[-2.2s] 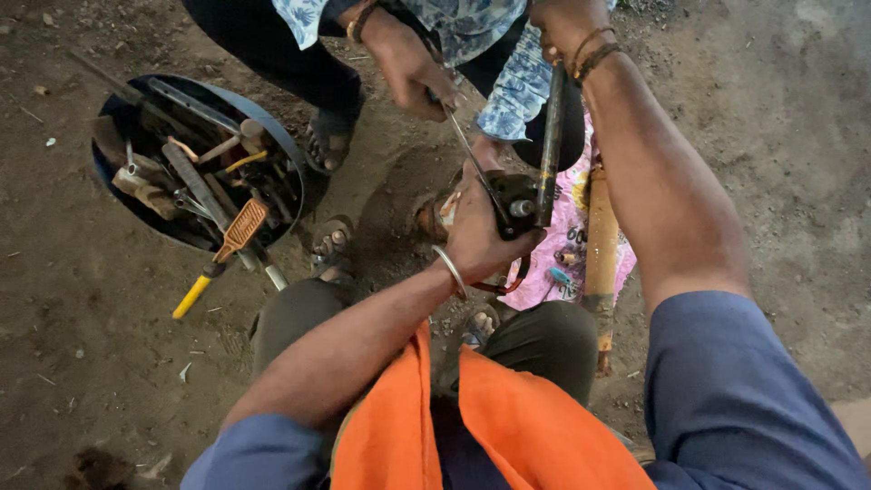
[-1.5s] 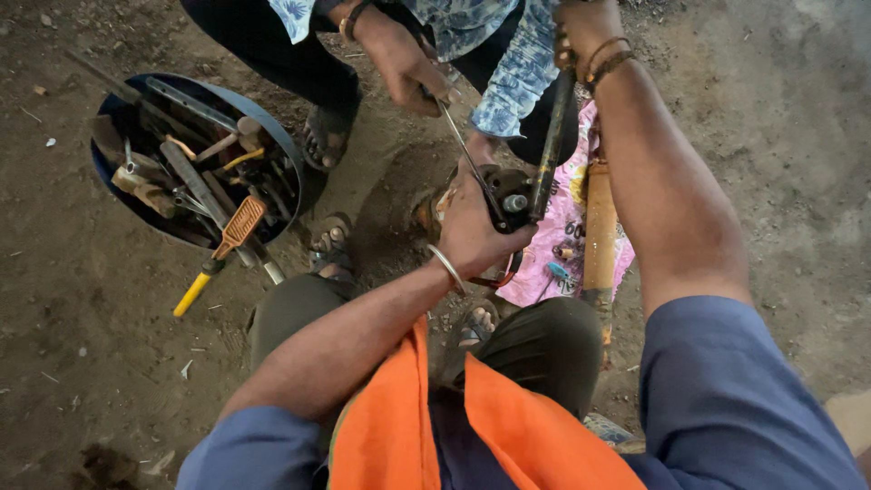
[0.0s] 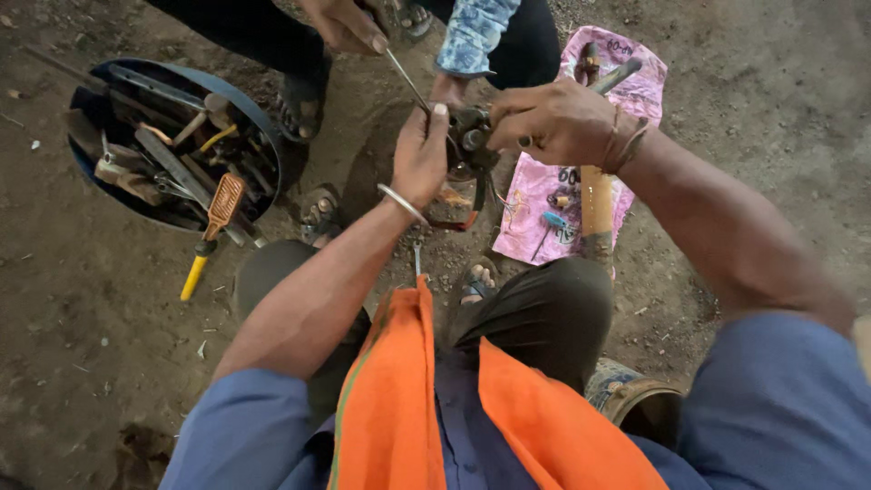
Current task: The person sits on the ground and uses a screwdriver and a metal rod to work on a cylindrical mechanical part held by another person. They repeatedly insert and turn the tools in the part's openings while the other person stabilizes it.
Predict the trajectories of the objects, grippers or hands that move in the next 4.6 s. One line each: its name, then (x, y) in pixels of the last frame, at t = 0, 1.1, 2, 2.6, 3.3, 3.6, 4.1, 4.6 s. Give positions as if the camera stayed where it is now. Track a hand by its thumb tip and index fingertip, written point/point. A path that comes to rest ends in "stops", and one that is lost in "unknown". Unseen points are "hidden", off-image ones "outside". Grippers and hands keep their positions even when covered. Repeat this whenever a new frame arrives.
metal pipe: (578, 99) (696, 229) (566, 122) (566, 139) (567, 286) (565, 251) (570, 234) (575, 218)
L-shaped hex key: hidden (501, 124) (496, 135) (503, 135) (525, 248) hidden hidden hidden
blue-handled screwdriver: (551, 223) (551, 223) (551, 223) (551, 223) (551, 223) (551, 223) (547, 223) (576, 228)
left hand: (439, 111)/(447, 112) (511, 163)/(490, 159) (498, 166)/(484, 160) (508, 167)/(491, 160) (543, 259)/(537, 255) (520, 243)/(510, 243) (562, 225)/(552, 226) (528, 276)/(522, 258)
right hand: (504, 144)/(496, 143) (691, 306)/(699, 285) (600, 171)/(598, 136) (599, 191)/(605, 154) (581, 297)/(589, 285) (586, 272)/(592, 256) (582, 215)/(585, 202) (596, 212)/(602, 208)

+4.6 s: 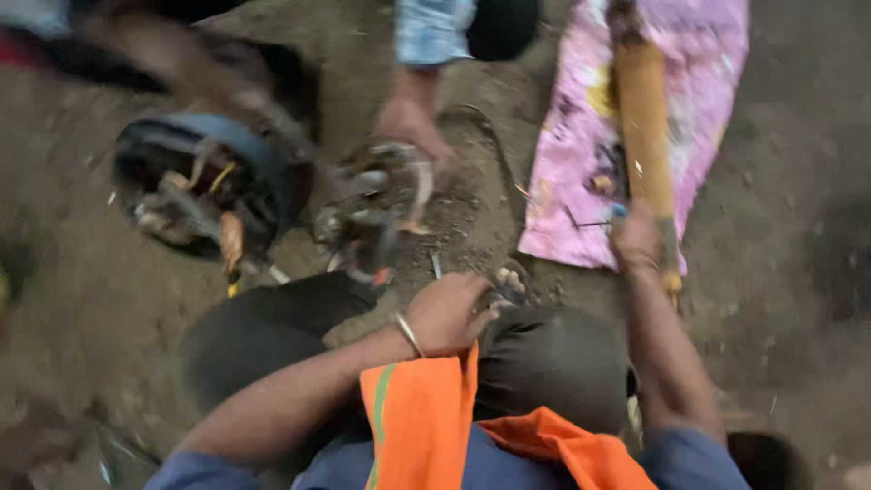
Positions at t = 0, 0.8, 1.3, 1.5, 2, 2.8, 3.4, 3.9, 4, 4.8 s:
blue-handled screwdriver: (616, 215) (508, 170) (460, 154) (443, 133) (447, 139) (439, 116) hidden hidden hidden (434, 185)
left hand: (493, 316)/(489, 291) (452, 372)/(454, 351) (439, 382)/(444, 358) (442, 381)/(447, 358) (447, 383)/(452, 361) (307, 231)/(321, 229) (390, 194)/(402, 210) (341, 173)/(369, 177) (301, 181)/(342, 169) (329, 88)/(415, 110)
right hand: (619, 205)/(628, 197) (359, 245)/(344, 223) (283, 229)/(253, 209) (270, 219)/(250, 189) (305, 237)/(300, 196) (319, 184)/(319, 165) (304, 210)/(331, 209) (296, 233)/(292, 195) (307, 231)/(301, 191) (332, 250)/(305, 218)

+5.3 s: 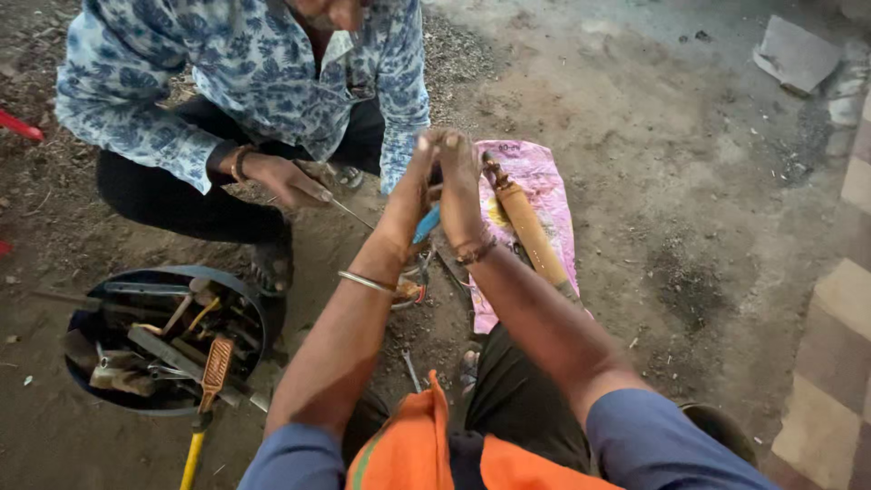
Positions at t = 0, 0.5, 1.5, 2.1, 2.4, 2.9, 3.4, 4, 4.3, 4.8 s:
blue-handled screwdriver: (429, 222) hidden hidden hidden hidden hidden hidden hidden (439, 198) (434, 194)
left hand: (425, 143)/(443, 135) (462, 189)/(451, 170) (370, 186)/(401, 179) (379, 221)/(411, 207) (361, 199)/(408, 195) (357, 199)/(406, 205) (351, 192)/(402, 187) (358, 187)/(412, 183) (353, 181)/(401, 171) (376, 191)/(420, 173)
right hand: (450, 140)/(430, 140) (418, 166)/(406, 151) (415, 201)/(435, 200) (395, 221)/(412, 212) (391, 228)/(413, 216) (396, 210)/(405, 208) (412, 227)/(425, 230) (411, 226)/(431, 234) (433, 216)/(449, 187) (417, 192)/(435, 191)

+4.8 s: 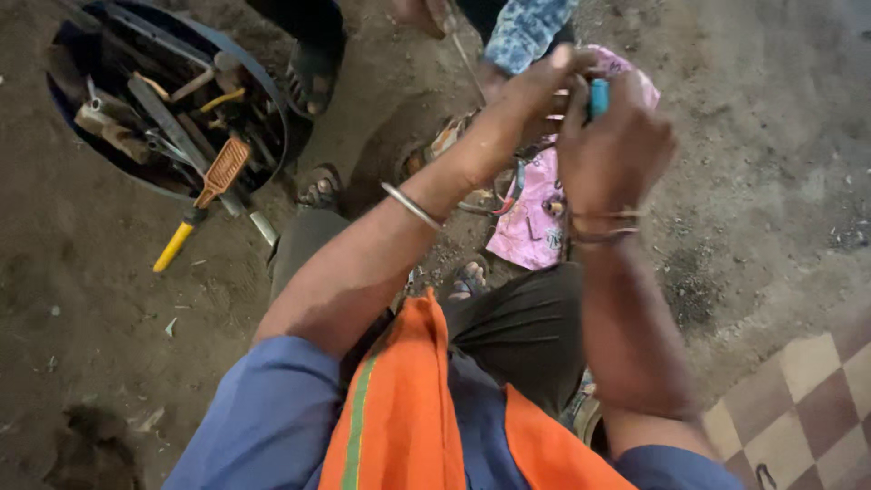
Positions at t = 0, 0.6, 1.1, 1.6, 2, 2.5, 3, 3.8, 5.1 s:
blue-handled screwdriver: (597, 98) (565, 98) (572, 128) (591, 112) (606, 100) (594, 89) hidden hidden hidden
left hand: (551, 59)/(596, 59) (504, 26)/(559, 62) (460, 16)/(520, 34) (570, 26)/(616, 59) (512, 16)/(562, 37) (588, 30)/(632, 53) (605, 94)/(611, 75) (464, 33)/(524, 49) (526, 20)/(558, 49)
right hand: (578, 84)/(600, 94) (539, 117)/(581, 97) (606, 128)/(574, 123) (639, 147)/(575, 155) (566, 92)/(586, 89) (577, 83)/(610, 78) (565, 128)/(573, 100) (579, 114)/(579, 118) (595, 128)/(654, 73)

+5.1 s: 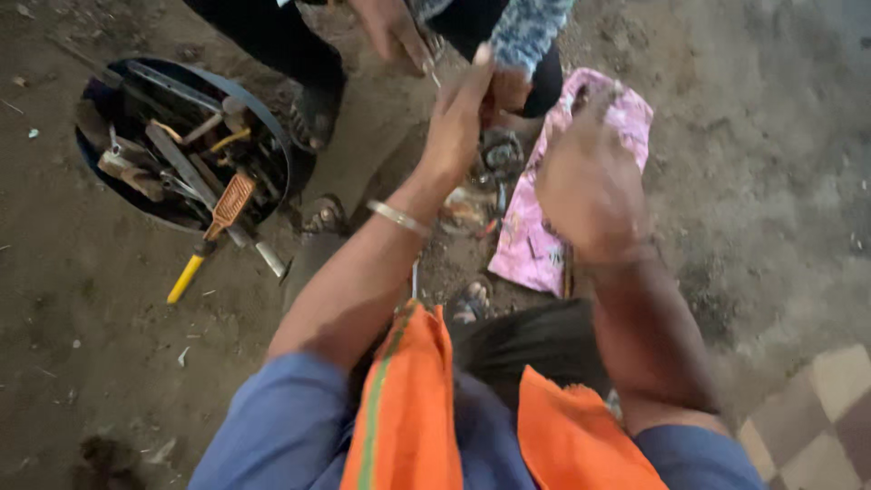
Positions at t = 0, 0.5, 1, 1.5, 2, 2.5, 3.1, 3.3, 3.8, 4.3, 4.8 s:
left hand: (482, 54)/(518, 77) (570, 88)/(599, 108) (561, 97)/(569, 85) (521, 74)/(554, 81) (537, 140)/(527, 101) (483, 108)/(507, 144) (497, 168)/(505, 153) (511, 154)/(515, 148) (516, 160)/(517, 147) (585, 71)/(596, 90) (508, 93)/(555, 108)
right hand: (556, 148)/(606, 94) (549, 116)/(558, 121) (539, 142)/(546, 131) (550, 104)/(551, 119) (509, 139)/(533, 120) (514, 95)/(516, 116) (528, 140)/(534, 153) (511, 105)/(516, 108) (523, 93)/(566, 109) (545, 119)/(570, 106) (509, 157)/(543, 135)

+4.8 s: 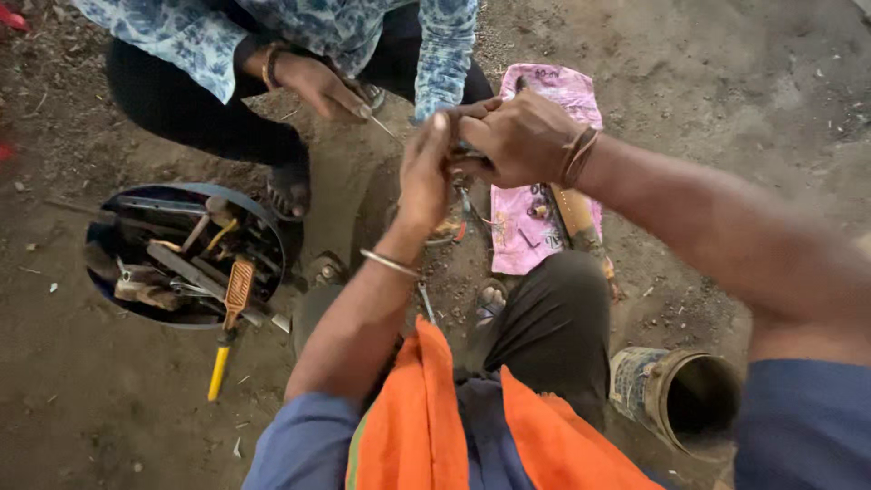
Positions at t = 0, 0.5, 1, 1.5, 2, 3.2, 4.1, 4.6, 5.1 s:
blue-handled screwdriver: (463, 150) (471, 158) (481, 168) (483, 164) hidden hidden (482, 148) (499, 147) hidden
left hand: (439, 118)/(483, 116) (420, 132)/(484, 118) (397, 101)/(461, 114) (494, 61)/(490, 8) (446, 92)/(434, 41) (505, 100)/(528, 107) (447, 55)/(516, 68) (549, 83)/(552, 81) (523, 107)/(483, 71)
right hand: (460, 167)/(483, 140) (459, 128)/(470, 142) (495, 143)/(478, 166) (517, 57)/(498, 34) (444, 67)/(424, 6) (481, 129)/(494, 123) (502, 96)/(483, 129) (540, 69)/(497, 58) (469, 103)/(479, 150)

